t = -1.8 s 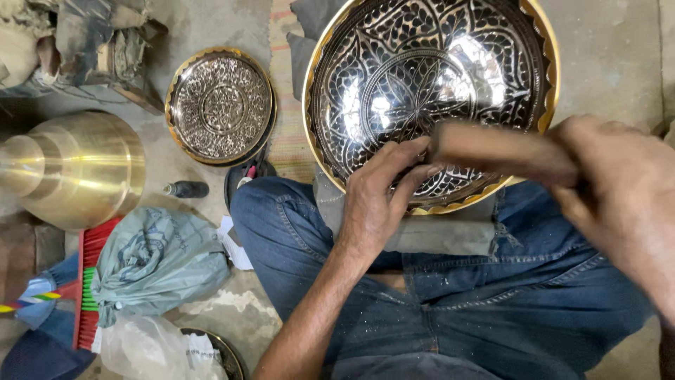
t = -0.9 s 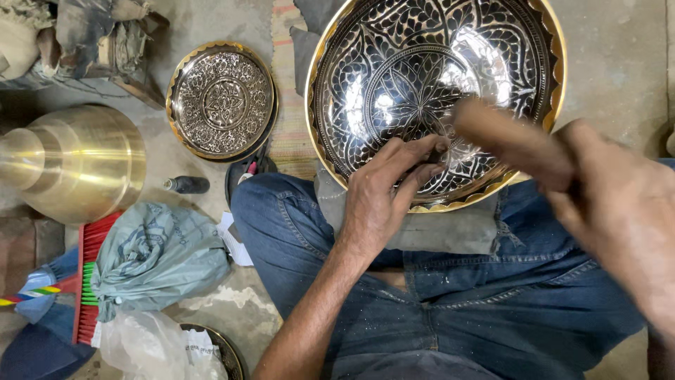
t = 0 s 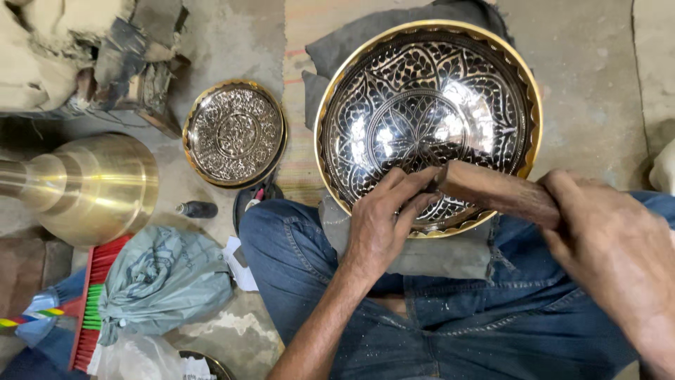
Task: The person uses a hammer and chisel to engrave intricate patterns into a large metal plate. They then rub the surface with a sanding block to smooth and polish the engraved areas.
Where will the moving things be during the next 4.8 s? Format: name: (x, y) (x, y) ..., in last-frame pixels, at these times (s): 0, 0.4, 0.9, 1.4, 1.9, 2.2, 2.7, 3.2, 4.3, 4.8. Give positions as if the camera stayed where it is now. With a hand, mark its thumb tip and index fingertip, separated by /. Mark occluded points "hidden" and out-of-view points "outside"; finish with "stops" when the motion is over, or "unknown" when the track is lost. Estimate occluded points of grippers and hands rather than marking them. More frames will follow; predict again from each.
large engraved metal plate with gold rim: (427, 129) (427, 129) (427, 129) (427, 129) (427, 129) (427, 129) (427, 129) (423, 132) (432, 127) (418, 91)
wooden mallet stick: (504, 194) (499, 198) (578, 224) (428, 312) stops
small metal chisel: (436, 182) (436, 181) (355, 207) (354, 265) (265, 208) (291, 158) hidden hidden hidden hidden
left hand: (433, 198)/(436, 164) (434, 198)/(438, 168) (372, 214)/(359, 191) (375, 264)/(362, 254) (271, 206)/(267, 189) (296, 153)/(293, 150) (326, 217)/(328, 211) (293, 268)/(299, 266) (255, 270)/(263, 260) (248, 266)/(225, 273)
right hand: (544, 223)/(552, 192) (537, 229)/(547, 196) (561, 263)/(584, 238) (510, 304)/(509, 264) (425, 265)/(412, 210) (438, 254)/(429, 219) (445, 254)/(436, 218) (448, 253)/(438, 215) (533, 106)/(528, 115) (518, 62)/(517, 68)

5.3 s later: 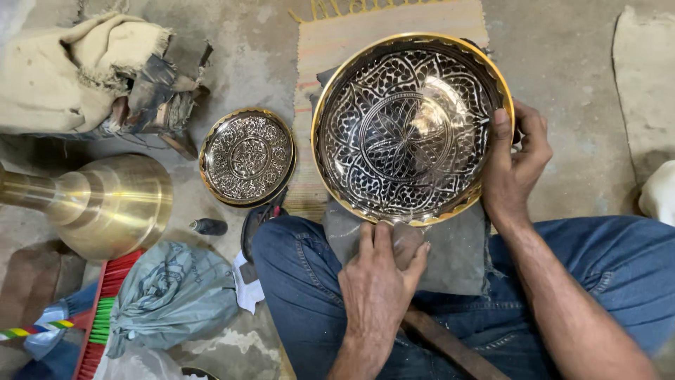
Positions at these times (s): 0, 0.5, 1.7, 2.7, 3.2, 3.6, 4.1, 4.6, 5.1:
large engraved metal plate with gold rim: (412, 130) (412, 84) (427, 52) (425, 63) (424, 82) (422, 84) (427, 77) stops
flat reddish-brown sanding block: (406, 243) (410, 208) (379, 215) (394, 205) stops
left hand: (424, 248)/(383, 227) (429, 209)/(389, 197) (393, 235)/(354, 229) (369, 236)/(376, 204) (372, 223)/(374, 207) (369, 221)/(372, 206) (368, 216)/(366, 209) (378, 222)/(374, 207) (377, 220)/(373, 209)
right hand: (503, 113)/(502, 105) (510, 62)/(505, 55) (525, 34)/(524, 28) (518, 57)/(517, 47) (514, 62)/(514, 54) (510, 59)/(510, 55) (515, 65)/(517, 56) stops

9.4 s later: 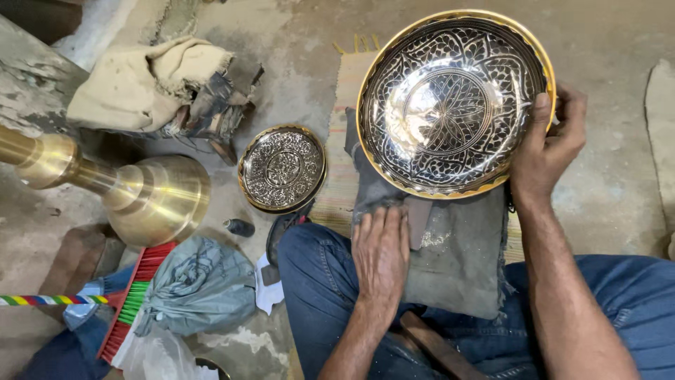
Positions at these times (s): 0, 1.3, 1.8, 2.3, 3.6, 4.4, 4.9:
large engraved metal plate with gold rim: (455, 106) (448, 107) (446, 108) stops
right hand: (543, 97)/(546, 90) (523, 98)/(537, 90) (522, 100)/(535, 86) (524, 100)/(534, 88) (530, 100)/(534, 86) (525, 100)/(530, 87) (524, 98)/(530, 85)

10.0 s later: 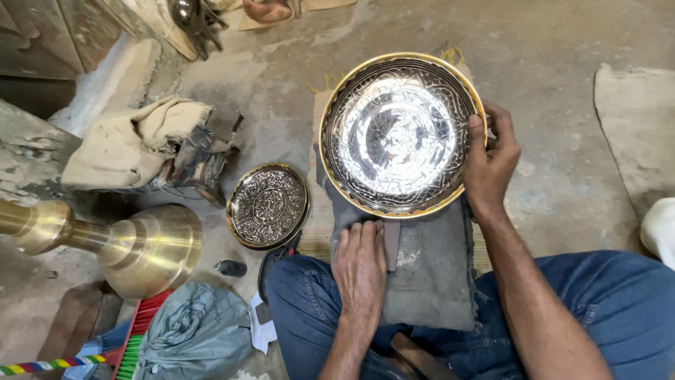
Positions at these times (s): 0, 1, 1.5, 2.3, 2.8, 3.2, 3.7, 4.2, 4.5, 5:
left hand: (375, 238)/(373, 235) (378, 252)/(372, 243) (378, 255)/(374, 247) (377, 254)/(374, 245) (374, 258)/(369, 249) (373, 260)/(369, 251) (371, 251)/(368, 246) (374, 247)/(371, 241) (374, 256)/(370, 249) (372, 248)/(369, 242)

